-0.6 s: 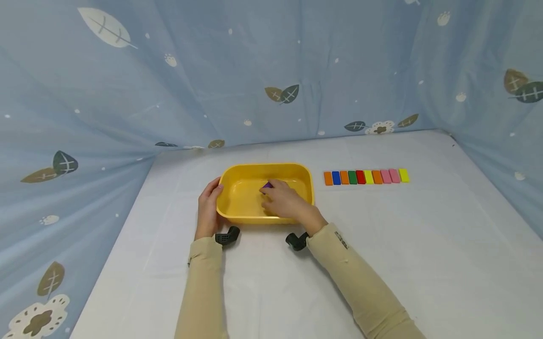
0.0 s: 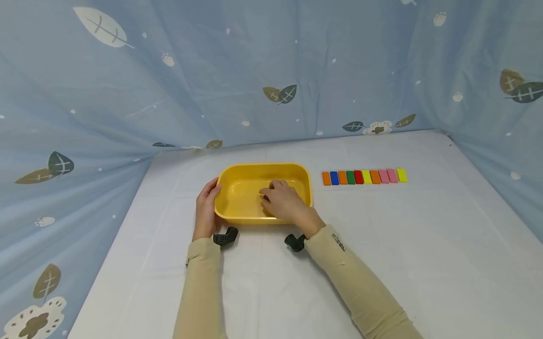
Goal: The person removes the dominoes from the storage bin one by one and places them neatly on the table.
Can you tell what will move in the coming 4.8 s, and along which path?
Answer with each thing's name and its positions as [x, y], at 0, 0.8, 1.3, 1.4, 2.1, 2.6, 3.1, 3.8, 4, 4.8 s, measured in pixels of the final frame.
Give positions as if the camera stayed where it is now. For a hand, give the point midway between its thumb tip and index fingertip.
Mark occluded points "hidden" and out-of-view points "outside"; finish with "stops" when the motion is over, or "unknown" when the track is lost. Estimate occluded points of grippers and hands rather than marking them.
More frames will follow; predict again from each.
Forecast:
purple domino: [266, 197] [267, 206] [265, 199] [263, 197] [275, 188] [307, 176] [347, 162] [397, 157] [404, 162] [419, 175]
right hand: [257, 199] [267, 208] [262, 204] [258, 200] [273, 187] [304, 176] [345, 160] [401, 152] [408, 156] [424, 178]

